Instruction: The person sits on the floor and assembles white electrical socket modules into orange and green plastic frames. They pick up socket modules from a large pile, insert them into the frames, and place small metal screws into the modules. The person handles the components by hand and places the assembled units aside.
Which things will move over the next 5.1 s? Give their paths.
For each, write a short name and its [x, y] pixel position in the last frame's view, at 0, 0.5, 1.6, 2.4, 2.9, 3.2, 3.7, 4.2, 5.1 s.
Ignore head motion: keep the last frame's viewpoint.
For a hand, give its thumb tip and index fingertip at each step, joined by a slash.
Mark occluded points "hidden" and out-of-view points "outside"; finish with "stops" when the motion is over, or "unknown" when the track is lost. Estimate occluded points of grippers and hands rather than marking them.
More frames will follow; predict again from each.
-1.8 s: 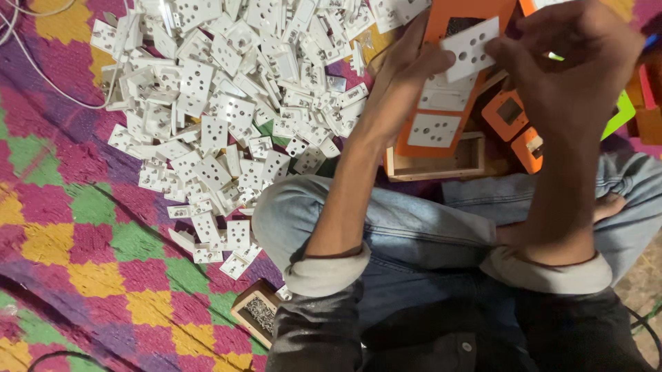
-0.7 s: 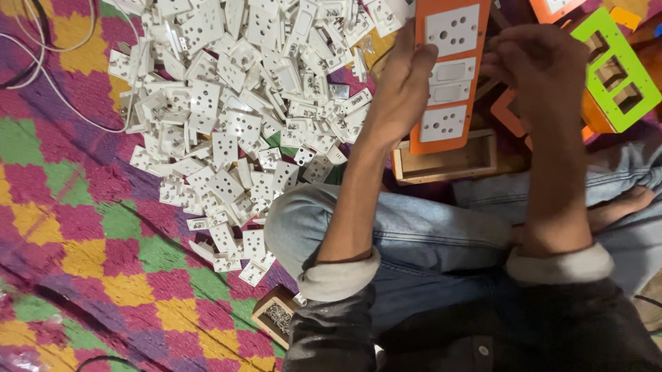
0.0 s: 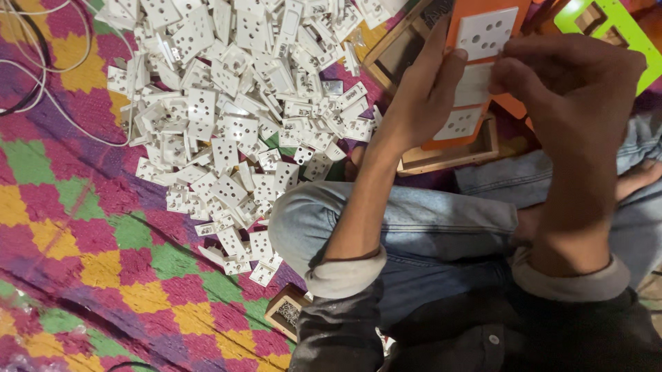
orange plastic frame with white modules: [476, 68] [484, 77] [381, 66] [375, 88] [404, 97] [409, 102] [412, 105] [412, 106] [401, 120]
white socket module: [486, 33] [502, 38] [372, 28] [368, 47] [416, 63] [420, 70] [425, 74] [427, 74] [409, 95]
left hand: [458, 56]/[452, 9] [473, 69]/[472, 18] [344, 40]/[350, 7] [361, 31]/outside [413, 36]/[445, 17] [440, 50]/[457, 22] [434, 48]/[464, 30] [442, 55]/[468, 33] [412, 71]/[448, 54]
right hand: [503, 59]/[507, 45] [493, 54]/[494, 49] [425, 106]/[431, 99] [415, 85]/[418, 81] [450, 64]/[441, 58] [454, 67]/[446, 60] [461, 68]/[448, 66] [460, 72]/[449, 66] [424, 102]/[440, 87]

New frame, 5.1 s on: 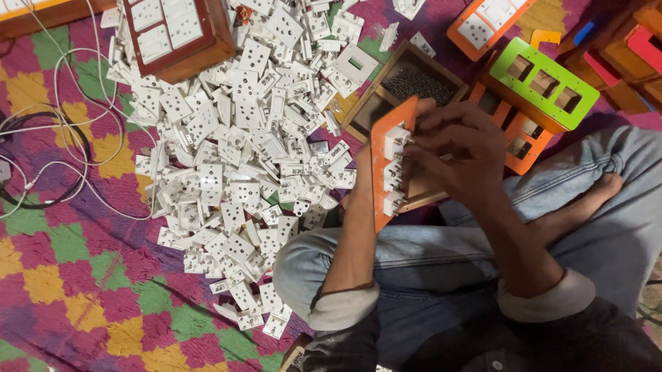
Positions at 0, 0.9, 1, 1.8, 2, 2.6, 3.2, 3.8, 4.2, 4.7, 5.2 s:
orange plastic frame with white modules: [391, 163] [342, 136] [351, 128] [395, 148] [397, 151] [400, 151] [403, 150] [393, 145] stops
white socket module: [395, 142] [326, 103] [336, 95] [403, 119] [407, 122] [409, 122] [413, 121] [400, 113] stops
left hand: [393, 122]/[424, 105] [333, 95]/[341, 76] [338, 96]/[344, 76] [402, 102]/[428, 91] [406, 103]/[434, 90] [409, 103]/[438, 91] [416, 101]/[440, 88] [398, 97]/[423, 76] [392, 93]/[421, 74] [399, 105]/[420, 75] [393, 93]/[422, 73]
right hand: [406, 147]/[417, 133] [403, 139]/[411, 140] [401, 135]/[411, 135] [436, 117]/[424, 117] [439, 117]/[426, 122] [441, 118]/[432, 121] [438, 114]/[430, 113] [418, 121]/[419, 113] [415, 123]/[418, 108] [412, 125]/[415, 108] [411, 125]/[413, 102]

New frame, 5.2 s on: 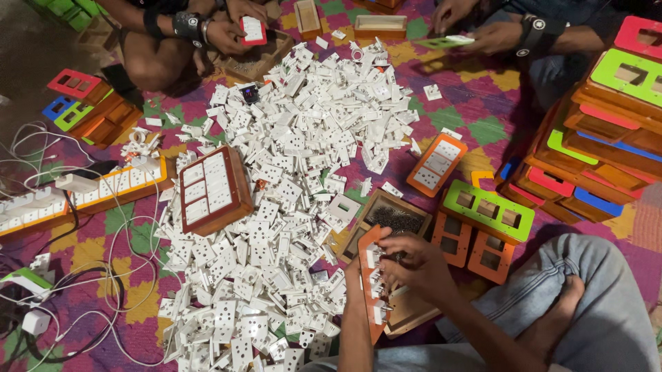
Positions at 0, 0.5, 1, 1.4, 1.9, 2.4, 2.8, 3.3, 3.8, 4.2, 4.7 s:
orange plastic frame with white modules: [372, 281] [361, 258] [376, 249] [375, 252] [371, 258] [384, 253] [387, 243] [388, 249] [382, 266] [367, 274] [368, 287]
white socket module: [373, 256] [345, 235] [357, 227] [362, 231] [363, 240] [381, 242] [387, 237] [387, 240] [378, 244] [357, 247] [364, 256]
left hand: [367, 242]/[386, 228] [340, 235]/[351, 231] [363, 232]/[352, 221] [369, 236]/[355, 225] [372, 243]/[359, 233] [388, 250]/[374, 238] [394, 244]/[376, 228] [395, 246]/[378, 229] [389, 245]/[371, 236] [355, 246]/[357, 235] [353, 252]/[373, 250]
right hand: [384, 266]/[382, 248] [401, 241]/[400, 228] [403, 231]/[404, 229] [408, 233]/[406, 225] [409, 246]/[409, 239] [405, 248]/[400, 243] [407, 238]/[402, 237] [403, 241]/[408, 232] [402, 242]/[397, 246] [384, 267]/[382, 267] [383, 290]/[366, 272]

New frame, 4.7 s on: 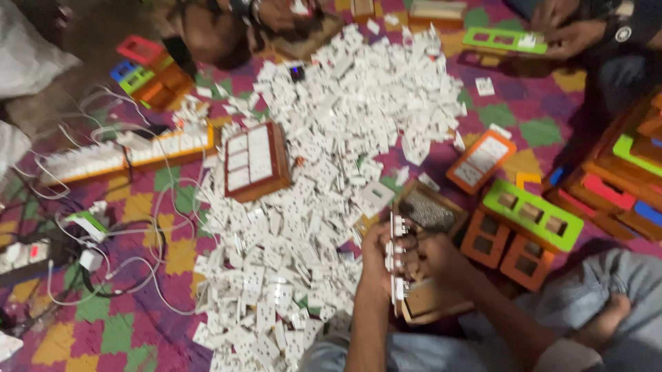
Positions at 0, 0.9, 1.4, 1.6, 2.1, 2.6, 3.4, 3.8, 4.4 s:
orange plastic frame with white modules: [397, 258] [412, 271] [411, 268] [410, 269] [413, 273] [409, 267] [414, 243] [408, 238] [419, 236]
white socket module: [397, 227] [421, 244] [419, 242] [417, 240] [421, 246] [416, 240] [397, 219] [392, 216] [415, 217]
left hand: [386, 222]/[407, 223] [411, 239]/[427, 248] [410, 237]/[423, 244] [406, 236]/[419, 245] [408, 237]/[423, 244] [407, 234]/[426, 240] [409, 227]/[396, 216] [408, 233]/[386, 216] [426, 233]/[402, 207]
right hand: [411, 263]/[396, 244] [434, 246]/[429, 238] [434, 244]/[426, 236] [445, 245]/[427, 236] [443, 240]/[426, 235] [446, 245]/[424, 235] [432, 232]/[435, 229] [448, 227]/[443, 222] [443, 236]/[437, 234]

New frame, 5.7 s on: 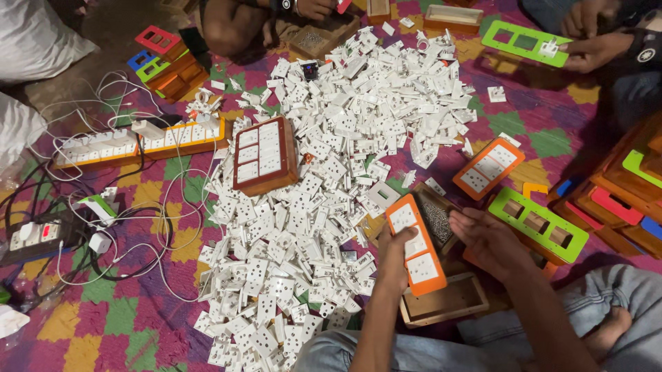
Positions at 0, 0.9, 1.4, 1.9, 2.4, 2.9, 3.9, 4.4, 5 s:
orange plastic frame with white modules: [416, 245] [421, 248] [425, 249] [426, 251] [425, 255] [422, 250] [417, 251] [418, 253] [420, 260]
white socket module: [403, 219] [425, 219] [435, 221] [435, 223] [435, 227] [430, 223] [425, 223] [422, 224] [425, 232]
left hand: [413, 232]/[406, 218] [417, 231]/[426, 218] [421, 232]/[434, 232] [421, 235]/[437, 236] [421, 237]/[444, 235] [417, 234]/[432, 233] [411, 235]/[425, 234] [411, 237]/[425, 235] [411, 246]/[425, 244]
right hand: [470, 230]/[465, 212] [442, 239]/[441, 221] [443, 243]/[447, 228] [443, 243]/[447, 230] [442, 243]/[445, 232] [437, 240]/[443, 227] [441, 253]/[440, 237] [437, 252]/[441, 231] [445, 256]/[444, 238]

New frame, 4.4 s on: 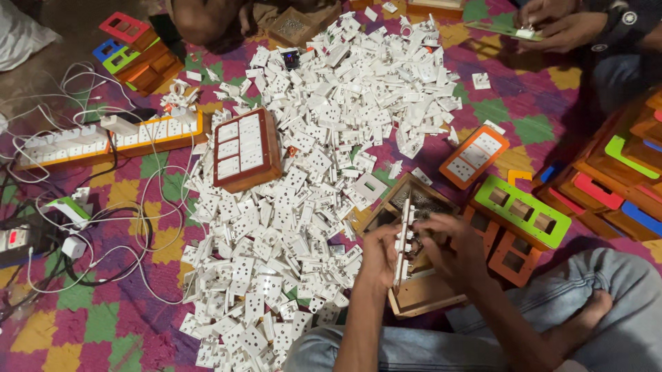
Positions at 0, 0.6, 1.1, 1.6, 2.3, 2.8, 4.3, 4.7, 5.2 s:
orange plastic frame with white modules: [403, 242] [406, 248] [399, 248] [398, 232] [389, 224] [398, 225] [380, 218] [401, 224] [406, 223]
white socket module: [408, 213] [410, 220] [392, 219] [382, 211] [374, 209] [389, 210] [361, 196] [397, 197] [407, 197]
left hand: [396, 226]/[411, 223] [397, 235]/[411, 232] [393, 236]/[396, 224] [401, 241]/[382, 217] [401, 235]/[387, 219] [409, 239]/[391, 215] [380, 215]/[368, 205] [395, 223]/[401, 210] [397, 221]/[408, 221]
right hand: [422, 241]/[426, 220] [430, 245]/[429, 227] [428, 241]/[425, 232] [431, 241]/[427, 231] [444, 228]/[447, 220] [424, 236]/[433, 225] [397, 245]/[399, 242] [415, 231]/[413, 226] [416, 233]/[412, 226]

